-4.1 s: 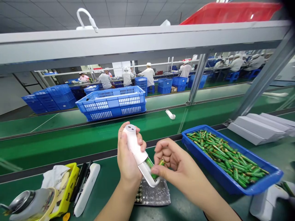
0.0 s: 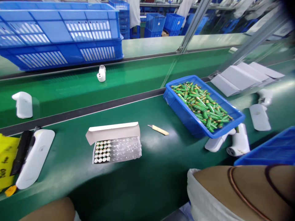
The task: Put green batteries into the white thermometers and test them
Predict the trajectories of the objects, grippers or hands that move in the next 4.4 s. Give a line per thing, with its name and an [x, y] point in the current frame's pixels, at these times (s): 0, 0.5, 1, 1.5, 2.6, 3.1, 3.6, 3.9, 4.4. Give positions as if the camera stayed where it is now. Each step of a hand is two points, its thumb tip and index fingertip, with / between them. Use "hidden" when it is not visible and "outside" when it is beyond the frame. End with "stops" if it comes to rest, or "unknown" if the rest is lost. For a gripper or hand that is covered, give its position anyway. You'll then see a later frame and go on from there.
white thermometer: [101, 73] [101, 73] [101, 73] [76, 76] [35, 136] hidden hidden [20, 116] hidden

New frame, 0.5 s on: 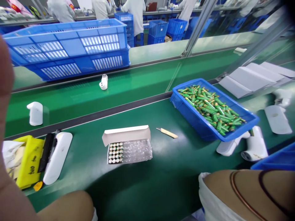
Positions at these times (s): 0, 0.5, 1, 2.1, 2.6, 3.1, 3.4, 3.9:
white thermometer: [104, 82] [104, 82] [90, 84] [72, 138] [43, 129] [48, 136] [69, 121] [83, 119]
green battery: hidden hidden hidden hidden hidden [98, 151] [92, 141] hidden
green battery: hidden hidden hidden hidden hidden [121, 150] [143, 117] [117, 123]

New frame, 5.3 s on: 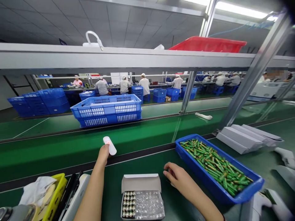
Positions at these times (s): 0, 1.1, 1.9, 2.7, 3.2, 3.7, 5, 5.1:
white thermometer: [110, 145] [82, 154] stops
small knife with cream handle: hidden [173, 172] [149, 190] [147, 202] [156, 196] [164, 190] hidden hidden
wrapped pair of green batteries: hidden hidden hidden [142, 192] [142, 202] [152, 201] hidden hidden
left hand: [110, 140]/[111, 142] [131, 198]/[135, 194] [129, 196]/[132, 198] [142, 199]/[139, 193] [136, 208]/[137, 206] [144, 211]/[151, 209] unknown
right hand: [166, 171]/[165, 172] [170, 171]/[171, 175] [148, 190]/[144, 196] [146, 201]/[143, 215] [165, 186]/[167, 203] [149, 200]/[153, 200] [196, 148]/[194, 144] [200, 157]/[196, 150]

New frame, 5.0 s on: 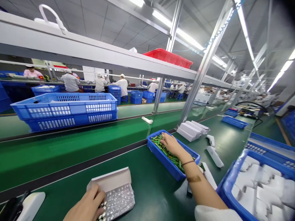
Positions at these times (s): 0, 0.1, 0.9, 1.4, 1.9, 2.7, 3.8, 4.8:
small knife with cream handle: hidden hidden hidden [119, 193] [118, 197] [123, 184] [168, 132] [112, 201]
wrapped pair of green batteries: hidden hidden hidden [103, 186] [109, 190] [103, 199] hidden hidden
right hand: [162, 141]/[160, 138] [164, 148]/[162, 142] [175, 151]/[173, 150] [112, 193]/[120, 208] [111, 197]/[115, 213] [127, 177]/[131, 193] [164, 131]/[168, 132] [107, 203]/[117, 208]

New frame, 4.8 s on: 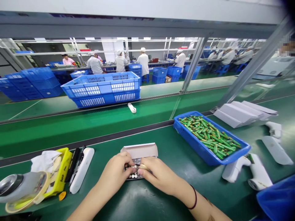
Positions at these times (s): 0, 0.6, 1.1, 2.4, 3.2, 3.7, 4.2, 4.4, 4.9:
white thermometer: [132, 108] [132, 108] [132, 108] [132, 108] [117, 108] [111, 108] [133, 126] [125, 136] [123, 133]
small knife with cream handle: [142, 167] [147, 166] [163, 145] hidden [164, 159] stops
wrapped pair of green batteries: hidden [140, 158] [145, 162] hidden hidden hidden hidden hidden hidden
green battery: hidden hidden hidden hidden hidden hidden [174, 122] [146, 140] [135, 143]
green battery: hidden hidden hidden hidden hidden hidden [191, 127] [181, 155] [151, 151]
left hand: [132, 167]/[134, 169] [139, 160]/[137, 153] [143, 170]/[145, 167] [129, 150]/[130, 151] unknown
right hand: [139, 168]/[147, 173] [140, 166]/[140, 177] [159, 144]/[162, 151] [171, 138]/[172, 142] [182, 130]/[179, 128] [189, 127]/[184, 125] [180, 119]/[179, 121] [158, 148]/[152, 149] [135, 149]/[142, 151]

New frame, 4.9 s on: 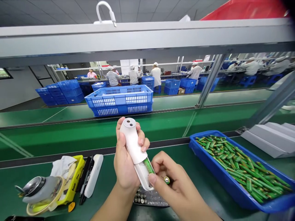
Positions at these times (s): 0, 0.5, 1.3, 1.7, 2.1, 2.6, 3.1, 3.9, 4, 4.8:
white thermometer: [138, 153] [149, 154] [165, 143] [162, 149] [149, 153] [161, 152] [169, 146] [128, 135] [124, 129] [116, 147]
small knife with cream handle: [178, 186] [178, 186] [178, 186] [178, 186] [178, 186] [178, 186] [178, 186] [177, 186] [176, 185] [164, 194]
green battery: [149, 167] [162, 168] hidden hidden [158, 166] [167, 160] hidden hidden hidden hidden
green battery: [166, 180] [179, 168] hidden hidden [155, 170] [165, 163] hidden hidden hidden hidden
left hand: [123, 129]/[124, 120] [134, 129]/[135, 118] [155, 138]/[153, 119] [144, 133]/[149, 120] [135, 130]/[150, 128] [135, 135]/[148, 129] [158, 141]/[158, 129] [130, 129]/[129, 131] [127, 129]/[125, 128] [141, 199]/[144, 200]
right hand: [149, 174]/[157, 177] [173, 157]/[170, 161] [164, 155]/[164, 150] [167, 162]/[156, 152] [162, 172]/[155, 160] [159, 171]/[156, 153] [169, 156]/[164, 153] [183, 186]/[184, 184] [183, 190]/[182, 187] [169, 201]/[163, 211]

